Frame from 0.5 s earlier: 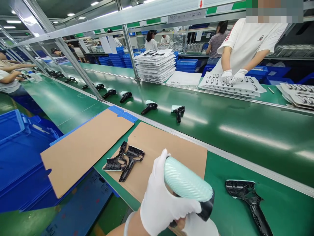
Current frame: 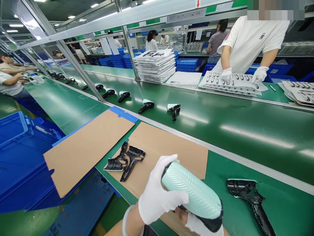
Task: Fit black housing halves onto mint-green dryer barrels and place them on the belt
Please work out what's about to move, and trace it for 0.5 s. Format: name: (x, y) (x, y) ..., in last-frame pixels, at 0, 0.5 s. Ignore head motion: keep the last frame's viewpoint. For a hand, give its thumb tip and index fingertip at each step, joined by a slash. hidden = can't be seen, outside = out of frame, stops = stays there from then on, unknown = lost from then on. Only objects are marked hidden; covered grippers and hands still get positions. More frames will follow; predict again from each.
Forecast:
left hand: (190, 194)/(177, 158) (193, 209)/(180, 161)

